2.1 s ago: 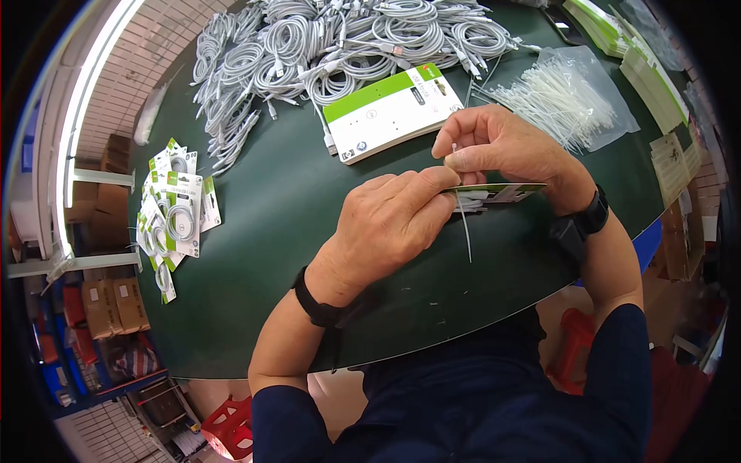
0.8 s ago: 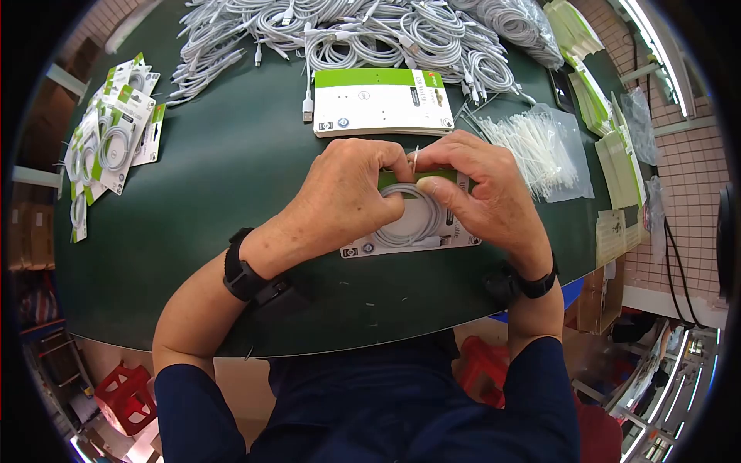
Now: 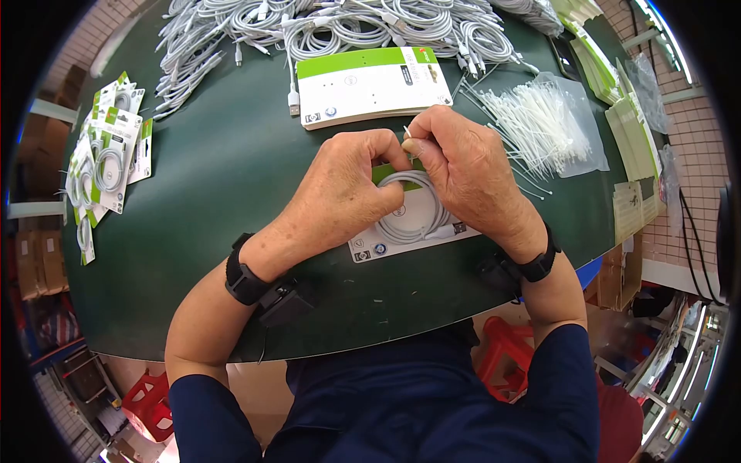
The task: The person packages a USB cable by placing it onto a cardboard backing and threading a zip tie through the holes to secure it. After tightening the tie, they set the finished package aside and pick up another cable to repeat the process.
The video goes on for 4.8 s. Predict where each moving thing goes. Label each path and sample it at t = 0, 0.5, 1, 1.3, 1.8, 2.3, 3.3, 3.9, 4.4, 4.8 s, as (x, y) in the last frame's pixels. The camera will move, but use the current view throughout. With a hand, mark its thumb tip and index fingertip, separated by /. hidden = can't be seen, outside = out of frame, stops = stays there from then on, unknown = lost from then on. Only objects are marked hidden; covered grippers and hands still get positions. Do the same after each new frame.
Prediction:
green and white cardboard backing card: (417, 212) (419, 213) (420, 214) (417, 211) (410, 201) (405, 193) (397, 191) stops
coiled white USB cable: (411, 207) (413, 210) (414, 211) (409, 208) (401, 202) (396, 194) (393, 191) stops
white zip tie: (409, 141) (412, 140) (413, 140) (409, 141) (396, 199) (410, 192) (407, 166) (402, 168) stops
left hand: (392, 187)/(397, 174) (387, 193)/(395, 181) (386, 196)/(394, 183) (383, 189)/(396, 170) (388, 179)/(398, 170) (377, 173)/(390, 160) (368, 169)/(391, 155) stops
right hand: (412, 146)/(419, 137) (410, 139)/(417, 133) (411, 135)/(419, 128) (409, 147)/(403, 132) (423, 181)/(397, 177) (418, 191)/(402, 184) (410, 170)/(429, 165) (405, 172)/(428, 171) stops

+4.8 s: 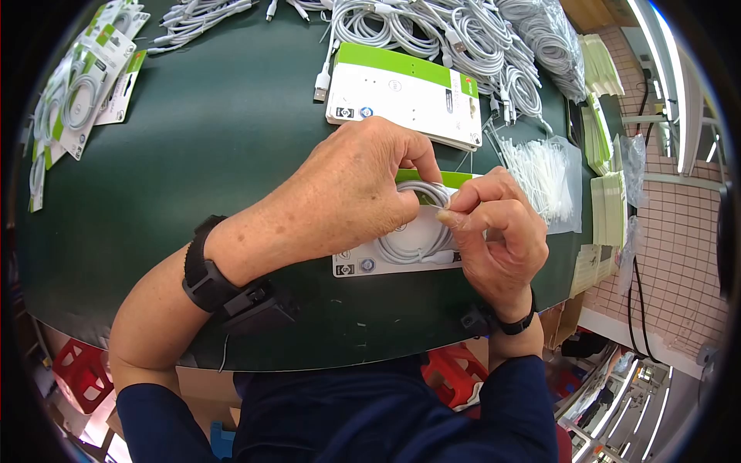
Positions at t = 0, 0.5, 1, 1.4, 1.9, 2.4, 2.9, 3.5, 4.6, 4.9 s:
green and white cardboard backing card: (417, 223) (417, 224) (418, 224) (432, 220) (477, 229) (473, 262) (467, 266) (449, 260) (480, 153) (464, 162)
coiled white USB cable: (415, 222) (415, 223) (412, 223) (427, 219) (452, 231) (447, 265) (453, 264) (449, 269) (456, 179) (445, 191)
white zip tie: (440, 208) (440, 202) (434, 195) (438, 189) (454, 194) (438, 219) (454, 208) hidden hidden hidden
left hand: (399, 192)/(418, 181) (400, 194)/(418, 182) (402, 195)/(424, 183) (404, 191)/(431, 180) (424, 198)/(461, 182) (421, 236)/(467, 224) (428, 251)/(475, 243) (424, 255)/(462, 253) (428, 160)/(490, 117) (436, 176)/(474, 132)
right hand: (438, 212)/(466, 221) (439, 208)/(463, 219) (435, 216)/(445, 220) (480, 196)/(499, 190) (454, 252)/(462, 172) (448, 235)/(457, 211) (469, 201)/(476, 200) (447, 216)/(450, 214) (501, 183)/(473, 140) (491, 184)/(457, 150)

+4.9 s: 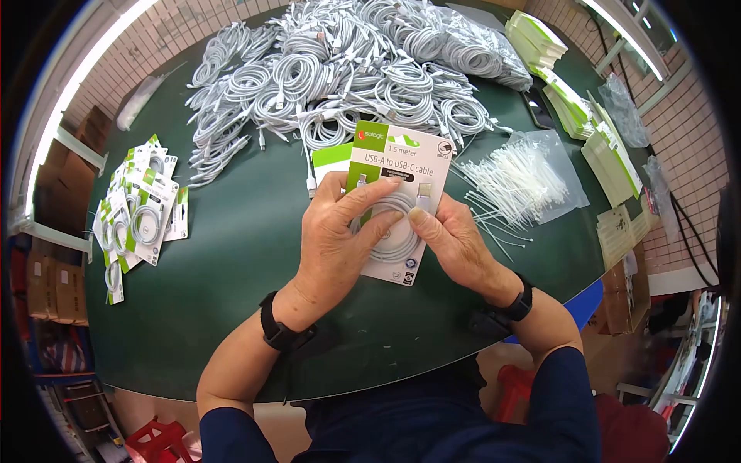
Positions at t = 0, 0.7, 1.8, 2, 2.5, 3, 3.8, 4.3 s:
green and white cardboard backing card: (396, 203) (399, 211) (422, 199) (422, 202) (432, 186) (397, 209) (381, 206) (368, 198)
coiled white USB cable: (391, 227) (396, 238) (412, 222) (411, 221) (417, 205) (386, 218) (391, 212) (377, 206)
left hand: (386, 219)/(391, 181) (399, 222)/(401, 196) (419, 264)/(427, 235) (422, 259)/(419, 240) (409, 238)/(400, 196) (374, 221)/(363, 160) (382, 208)/(367, 165) (367, 201)/(363, 173)
right hand: (413, 209)/(394, 196) (409, 211)/(393, 197) (440, 174)/(424, 169) (438, 176)/(423, 171) (447, 164)/(432, 155) (480, 151)/(508, 118) (407, 223)/(410, 181) (451, 171)/(452, 164)

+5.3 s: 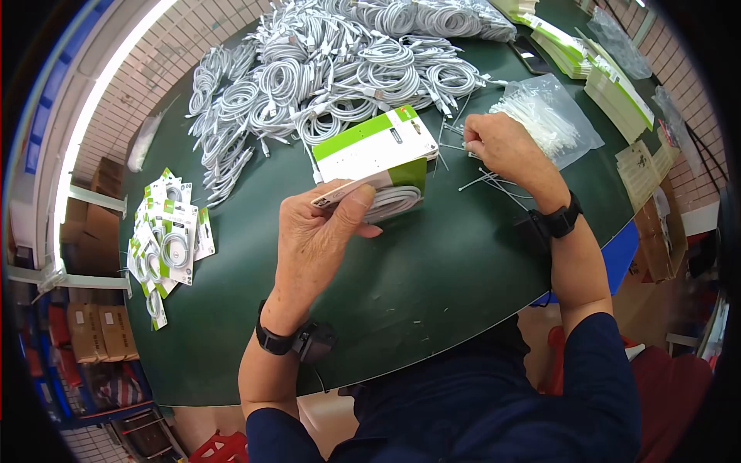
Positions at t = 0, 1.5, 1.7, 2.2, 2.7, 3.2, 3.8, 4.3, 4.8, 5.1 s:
green and white cardboard backing card: (376, 189) (354, 169) (354, 169) (357, 174) (394, 218) (384, 211) (401, 215) stops
coiled white USB cable: (388, 204) hidden hidden hidden hidden (390, 211) (404, 219) stops
white zip tie: hidden (327, 138) (327, 138) (331, 142) (348, 179) hidden hidden hidden hidden hidden
white zip tie: (463, 148) (429, 197) (420, 201) (424, 205) (437, 210) (391, 226) (433, 197) (422, 238) (418, 242) (416, 237)
left hand: (363, 186)/(376, 178) (378, 198)/(357, 191) (367, 200)/(359, 190) (379, 205)/(363, 194) (418, 239)/(420, 224) (352, 179)/(359, 166) (395, 206)/(388, 173) (380, 196)/(377, 162) (384, 196)/(379, 165) (388, 198)/(383, 167)
right hand: (471, 142)/(474, 140) (456, 213)/(458, 199) (446, 213)/(447, 202) (431, 215)/(432, 203) (444, 219)/(434, 209) (423, 207)/(409, 203) (420, 211)/(412, 205) (415, 249)/(415, 240) (412, 254)/(413, 248) (409, 250)/(413, 241)

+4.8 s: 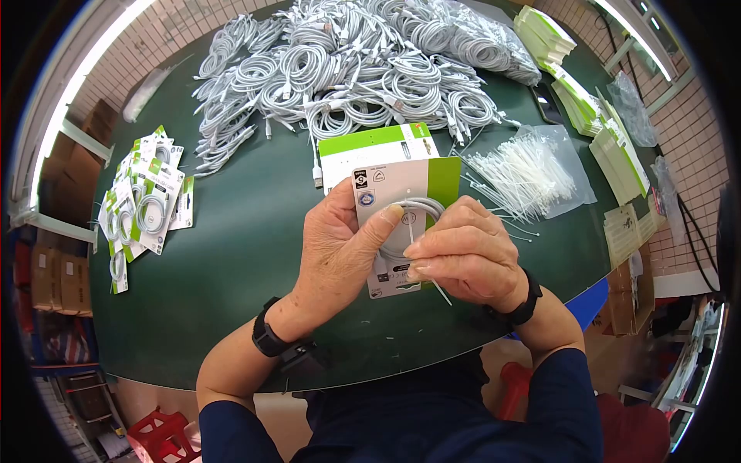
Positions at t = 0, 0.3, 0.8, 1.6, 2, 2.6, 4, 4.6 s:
green and white cardboard backing card: (406, 227) (407, 230) (407, 235) (408, 235) (406, 235) (406, 235) (408, 236) (430, 251)
coiled white USB cable: (411, 229) (410, 231) (409, 236) (408, 236) (407, 236) (408, 236) (410, 244) (432, 259)
white zip tie: (421, 262) (421, 257) (438, 187) (422, 214) (419, 215) (417, 215) (423, 222) (439, 241)
left hand: (396, 209)/(396, 176) (399, 212)/(399, 179) (399, 215)/(402, 187) (400, 216)/(402, 185) (399, 215)/(401, 184) (397, 214)/(401, 185) (406, 225)/(403, 195) (426, 245)/(422, 218)
right hand: (411, 273)/(417, 267) (409, 267)/(419, 260) (425, 209)/(429, 195) (431, 229)/(423, 222) (431, 229)/(422, 221) (428, 225)/(421, 221) (429, 220)/(425, 209) (447, 175)/(432, 189)

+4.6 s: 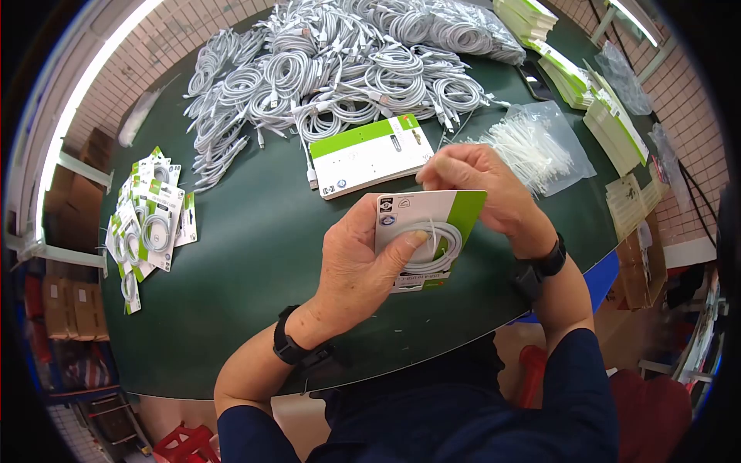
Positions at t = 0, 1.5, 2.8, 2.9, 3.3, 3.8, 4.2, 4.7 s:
green and white cardboard backing card: (424, 240) (397, 235) (418, 194) (416, 201) (407, 206) (412, 209) (400, 223) (215, 208)
coiled white USB cable: (427, 248) (406, 240) (416, 193) (412, 198) (404, 206) (413, 198) (397, 212) (199, 203)
white zip tie: (433, 229) (418, 172) hidden hidden hidden hidden hidden hidden
left hand: (419, 235)/(413, 208) (407, 207)/(386, 197) (422, 242)/(435, 215) (423, 242)/(430, 223) (416, 240)/(421, 228) (385, 214)/(354, 174) (381, 230)/(384, 220) (193, 222)/(202, 215)
right hand: (434, 163)/(422, 178) (435, 155)/(436, 151) (426, 175)/(434, 160) (421, 181)/(429, 167) (410, 192)/(417, 177) (426, 171)/(424, 162) (436, 161)/(419, 156) (418, 178)/(406, 175)

